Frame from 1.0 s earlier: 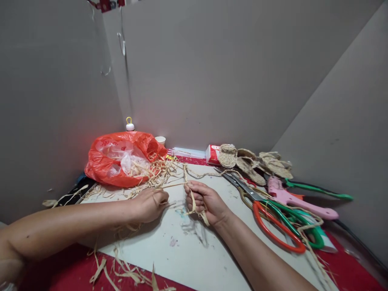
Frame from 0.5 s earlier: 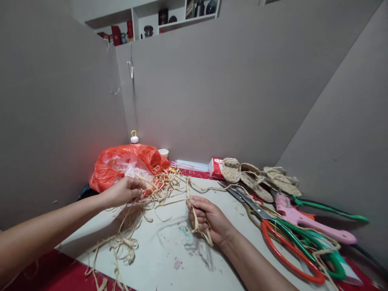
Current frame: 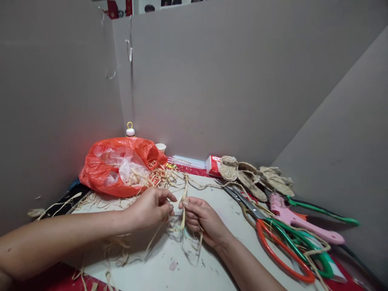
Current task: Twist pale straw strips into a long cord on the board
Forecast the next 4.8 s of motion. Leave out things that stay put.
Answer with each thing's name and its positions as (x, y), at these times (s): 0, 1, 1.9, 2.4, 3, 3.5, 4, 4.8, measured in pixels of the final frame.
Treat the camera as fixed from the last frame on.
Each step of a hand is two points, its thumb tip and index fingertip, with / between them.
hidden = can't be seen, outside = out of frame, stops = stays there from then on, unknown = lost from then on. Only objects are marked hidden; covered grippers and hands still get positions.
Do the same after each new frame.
braided pale straw cord: (184, 198) (182, 198) (182, 200) (181, 199) (180, 199) (180, 200) (179, 203) (179, 207)
left hand: (173, 209)/(177, 205) (174, 211)/(180, 193) (178, 211)/(179, 191) (174, 205)/(178, 191) (175, 205)/(174, 211) (179, 203)/(176, 211) (179, 207)/(175, 214) (179, 215)/(175, 222)
right hand: (183, 203)/(184, 209) (180, 199)/(185, 209) (177, 202)/(180, 211) (178, 204)/(184, 212) (180, 206)/(182, 211) (179, 204)/(180, 212) (176, 207)/(176, 215) (182, 217)/(187, 229)

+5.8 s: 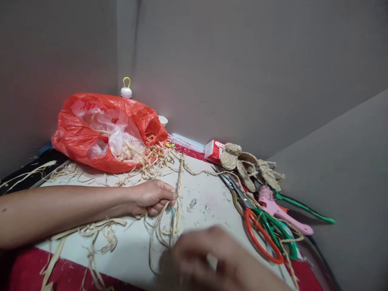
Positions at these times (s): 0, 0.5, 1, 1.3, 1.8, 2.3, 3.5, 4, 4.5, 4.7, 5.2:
braided pale straw cord: (179, 189) (178, 185) (178, 186) (178, 187) (176, 189) (176, 187) (177, 190) (173, 189) (168, 193) (168, 192) (170, 187)
left hand: (183, 198)/(171, 203) (183, 199)/(174, 206) (172, 201)/(166, 207) (175, 208)/(174, 219) (173, 214)/(177, 211) (175, 197)/(174, 197) (177, 204)/(170, 211) (180, 207)/(167, 202) (170, 207)/(162, 201) (171, 205)/(163, 202) (174, 204)/(167, 205)

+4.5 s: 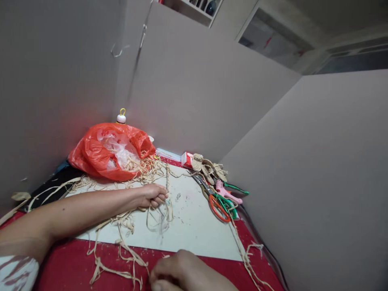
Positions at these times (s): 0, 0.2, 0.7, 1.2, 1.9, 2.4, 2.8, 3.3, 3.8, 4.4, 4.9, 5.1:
loose pale straw strip: hidden hidden hidden hidden (137, 156) (155, 139) (151, 144) (174, 148) (151, 157) (164, 177) (176, 205) (187, 191)
left hand: (170, 196)/(164, 194) (170, 194)/(165, 194) (172, 194)/(167, 196) (172, 194)/(168, 198) (168, 198)/(167, 199) (169, 198)/(168, 201) (170, 198)/(168, 200) (174, 194)/(168, 200) (172, 196)/(168, 201) (171, 198)/(168, 200) (175, 193)/(168, 198) (176, 190)/(170, 197)
right hand: (163, 263)/(163, 276) (180, 205)/(178, 209) (180, 200)/(181, 209) (196, 181)/(196, 184) (137, 158)/(139, 162) (157, 137)/(157, 138) (149, 136)/(148, 140) (175, 145)/(170, 147) (152, 155)/(152, 155) (161, 162)/(162, 166) (176, 199)/(176, 202) (184, 186)/(184, 188)

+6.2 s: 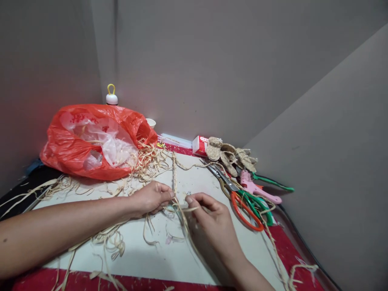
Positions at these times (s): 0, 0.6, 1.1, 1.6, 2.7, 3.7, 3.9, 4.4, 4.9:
loose pale straw strip: (185, 210) (173, 234) (162, 229) (162, 215) hidden hidden hidden hidden hidden
left hand: (180, 193)/(170, 201) (177, 194)/(171, 201) (177, 196)/(170, 203) (176, 195)/(169, 205) (166, 205)/(166, 212) (173, 202)/(178, 213) (177, 202)/(179, 211) (180, 201)/(176, 210) (174, 201)/(177, 210)
right hand: (189, 197)/(189, 206) (159, 267)/(163, 279) (177, 219)/(177, 235) (172, 199)/(174, 216) (169, 200)/(173, 221) (177, 199)/(184, 220) (190, 191)/(189, 194) (169, 199)/(169, 203) (180, 202)/(174, 205)

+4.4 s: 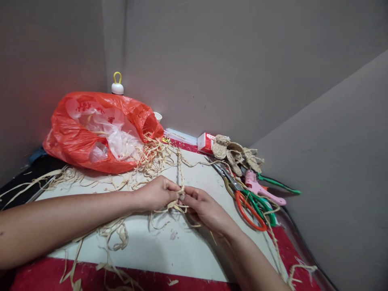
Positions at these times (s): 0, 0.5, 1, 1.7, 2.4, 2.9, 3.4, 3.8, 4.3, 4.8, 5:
left hand: (187, 198)/(183, 207) (181, 197)/(183, 207) (179, 198)/(179, 207) (178, 199)/(177, 206) (179, 197)/(179, 206) (179, 196)/(176, 205) (177, 198)/(176, 206) (174, 195)/(177, 204) (176, 200)/(181, 202) (176, 185)/(177, 179) (182, 195)/(183, 193)
right hand: (177, 196)/(176, 199) (186, 199)/(179, 202) (181, 197)/(183, 201) (219, 176)/(217, 170) (178, 192)/(187, 208) (178, 195)/(180, 207) (178, 191)/(180, 207) (178, 194)/(180, 206) (176, 192)/(181, 210) (178, 191)/(179, 202) (179, 191)/(180, 204)

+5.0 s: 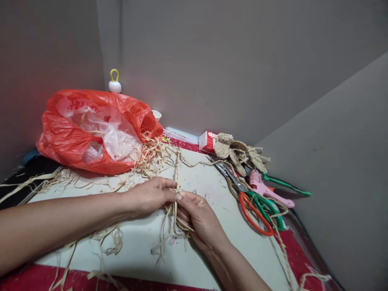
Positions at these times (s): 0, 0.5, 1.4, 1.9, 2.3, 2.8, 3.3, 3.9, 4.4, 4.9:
left hand: (180, 197)/(182, 195) (172, 197)/(173, 208) (181, 196)/(175, 202) (180, 197)/(174, 204) (183, 199)/(173, 205) (187, 195)/(180, 204) (189, 197)/(178, 206) (180, 194)/(176, 206) (173, 205)/(170, 215) (173, 215)/(177, 215)
right hand: (177, 193)/(178, 206) (177, 196)/(177, 208) (180, 197)/(181, 208) (177, 200)/(181, 214) (174, 207)/(177, 224) (169, 243)/(163, 242) (179, 191)/(178, 205) (180, 194)/(190, 211) (175, 202)/(181, 215) (173, 198)/(181, 217)

